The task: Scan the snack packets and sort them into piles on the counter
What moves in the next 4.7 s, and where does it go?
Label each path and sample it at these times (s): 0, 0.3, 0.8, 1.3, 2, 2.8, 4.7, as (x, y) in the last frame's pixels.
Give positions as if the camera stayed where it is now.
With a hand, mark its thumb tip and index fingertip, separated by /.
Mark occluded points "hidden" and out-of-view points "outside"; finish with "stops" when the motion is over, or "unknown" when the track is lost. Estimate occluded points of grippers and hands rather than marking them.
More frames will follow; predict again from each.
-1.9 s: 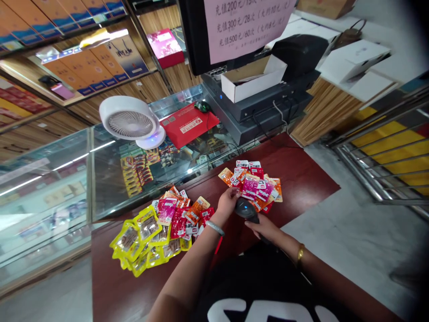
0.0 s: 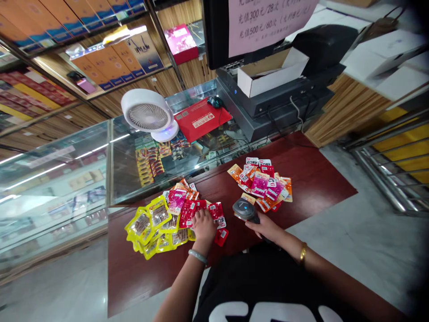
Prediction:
handheld barcode scanner: (245, 211) (243, 212) (245, 211) (242, 212) (239, 218) (255, 205) (239, 212)
red snack packet: (217, 215) (224, 211) (231, 206) (246, 201) (246, 201) hidden hidden
red snack packet: (221, 237) (221, 237) (221, 237) (221, 237) (217, 219) (243, 202) (263, 209)
red snack packet: hidden hidden (198, 212) (198, 212) (198, 212) (198, 212) (222, 209)
left hand: (217, 222)/(208, 213) (220, 219)/(216, 214) (227, 214)/(223, 209) (208, 221)/(205, 217) (219, 223)/(211, 218) (238, 206)/(234, 200) (223, 219)/(215, 212)
right hand: (245, 224)/(245, 219) (244, 226)/(245, 220) (245, 224)/(246, 218) (243, 225)/(244, 220) (240, 233)/(241, 226) (255, 218)/(255, 211) (240, 226)/(240, 218)

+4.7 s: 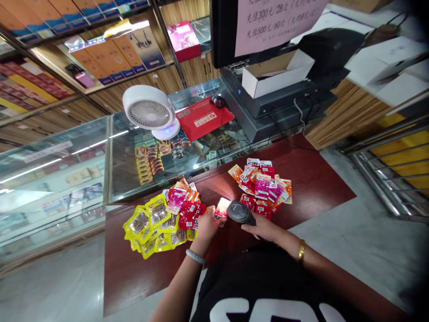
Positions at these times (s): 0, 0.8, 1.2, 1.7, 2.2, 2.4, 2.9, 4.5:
handheld barcode scanner: (239, 213) (240, 212) (244, 212) (241, 211) (245, 210) stops
red snack packet: (222, 209) (248, 201) (248, 201) (248, 201) hidden hidden hidden hidden
orange snack packet: (212, 210) (212, 210) (216, 206) (214, 197) (231, 201) (233, 201) (241, 214) hidden
red snack packet: hidden hidden hidden (223, 229) (223, 229) (223, 229) (223, 231) (245, 194)
left hand: (223, 220)/(215, 213) (204, 212)/(205, 208) (211, 207)/(209, 205) (210, 202)/(210, 194) (227, 209)/(226, 196) (230, 208)/(228, 196) (224, 220)/(224, 212) (236, 206)/(239, 201)

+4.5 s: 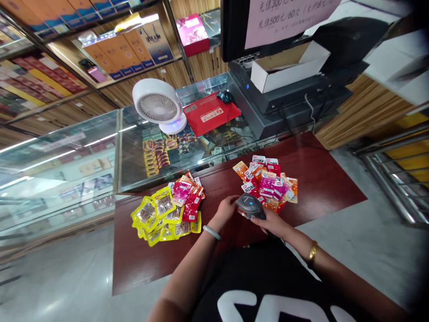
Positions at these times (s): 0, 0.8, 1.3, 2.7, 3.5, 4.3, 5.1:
handheld barcode scanner: (250, 206) (202, 211) (210, 212) hidden (226, 210) (216, 207) (223, 202)
pink snack packet: (181, 192) (181, 192) (195, 196) (231, 196) (231, 196) hidden hidden
red snack packet: hidden hidden (178, 191) (178, 191) (201, 193) (227, 195) (227, 195)
red snack packet: hidden hidden hidden hidden (174, 191) (176, 189) (196, 188)
left hand: (239, 202)/(242, 197) (182, 201)/(174, 197) (190, 200)/(189, 202) (189, 205)/(180, 200) unknown
right hand: (250, 219)/(248, 213) (202, 225)/(208, 220) (210, 226)/(215, 220) unknown

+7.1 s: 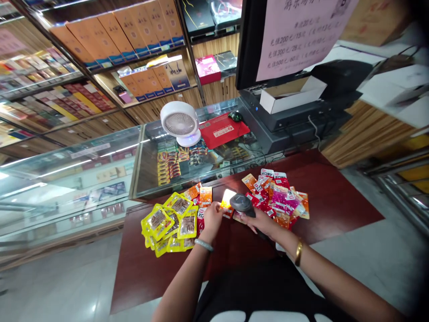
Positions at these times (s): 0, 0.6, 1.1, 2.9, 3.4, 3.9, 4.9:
handheld barcode scanner: (242, 205) (244, 207) hidden (237, 219) (241, 217) (228, 206) (233, 211)
orange snack packet: (228, 200) (252, 195) (252, 195) hidden hidden hidden hidden
orange snack packet: (206, 194) (205, 193) (214, 195) (248, 199) (248, 199) (248, 199) hidden
red snack packet: (202, 217) hidden hidden (212, 207) (228, 198) (241, 196) (241, 196)
orange snack packet: (192, 191) (192, 191) (192, 191) (192, 191) (192, 191) (197, 189) (214, 192)
left hand: (224, 209)/(221, 208) (221, 203)/(215, 199) (211, 204)/(205, 199) (211, 200)/(208, 203) (225, 195)/(223, 196) (202, 195)/(199, 191) (214, 191)/(212, 196)

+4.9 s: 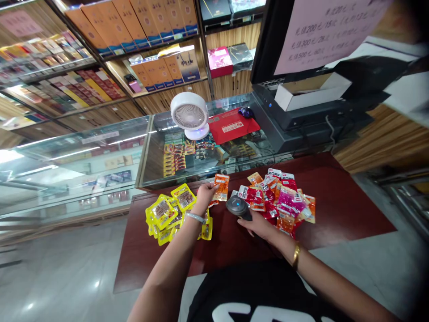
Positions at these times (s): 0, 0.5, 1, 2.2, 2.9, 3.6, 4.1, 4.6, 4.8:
handheld barcode scanner: (238, 207) (245, 206) (244, 207) (243, 209) (244, 210) (242, 207) (247, 205) (226, 217) (226, 222)
orange snack packet: (221, 187) (238, 184) stops
red snack packet: (208, 190) (208, 190) (209, 189) (252, 189) (252, 189) (252, 189) hidden hidden hidden
orange snack packet: (211, 197) (211, 197) (211, 197) (211, 197) (226, 204) (232, 198) (247, 194) stops
left hand: (219, 186)/(217, 191) (237, 186)/(236, 189) (209, 193)/(202, 187) (230, 192)/(227, 188) (223, 208)/(216, 202) (228, 207)/(224, 202) (225, 204)/(221, 198) (194, 221)/(185, 221) (190, 225)/(181, 224)
right hand: (237, 221)/(238, 214) (242, 217)/(242, 215) (242, 219)/(241, 217) (242, 221)/(245, 218) (243, 222)/(246, 220) (242, 220)/(243, 217) (243, 216)/(242, 214) (226, 231)/(227, 223) (228, 237)/(228, 228)

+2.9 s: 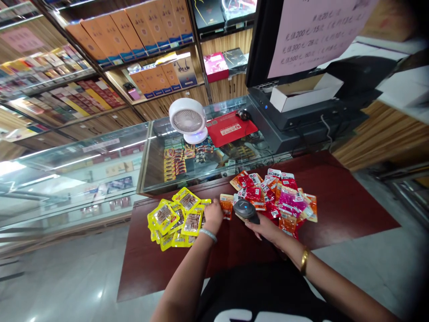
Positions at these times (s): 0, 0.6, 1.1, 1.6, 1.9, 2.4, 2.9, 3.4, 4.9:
handheld barcode scanner: (245, 211) (243, 209) (247, 206) (227, 219) (228, 224) (238, 236) (244, 232) (237, 222) (229, 226)
orange snack packet: (227, 206) (233, 200) (248, 195) stops
yellow snack packet: hidden hidden (193, 222) (193, 226) (194, 227) (210, 231) (223, 220) (212, 198) (212, 198)
yellow snack packet: (186, 200) (186, 200) (186, 200) (186, 200) (186, 200) (186, 200) (186, 200) (186, 200) (205, 209)
left hand: (224, 211)/(217, 205) (230, 209)/(226, 204) (226, 207)/(222, 200) (196, 225)/(187, 225) (192, 229)/(183, 228) (209, 228)/(209, 237) (220, 220)/(220, 226) (220, 202)/(220, 202) (197, 209)/(196, 211)
right hand: (245, 223)/(248, 221) (243, 221)/(245, 219) (244, 218)/(243, 216) (228, 234)/(229, 225) (230, 239)/(230, 231) (243, 252)/(238, 240) (248, 248)/(243, 237) (236, 234)/(238, 230) (227, 241)/(229, 232)

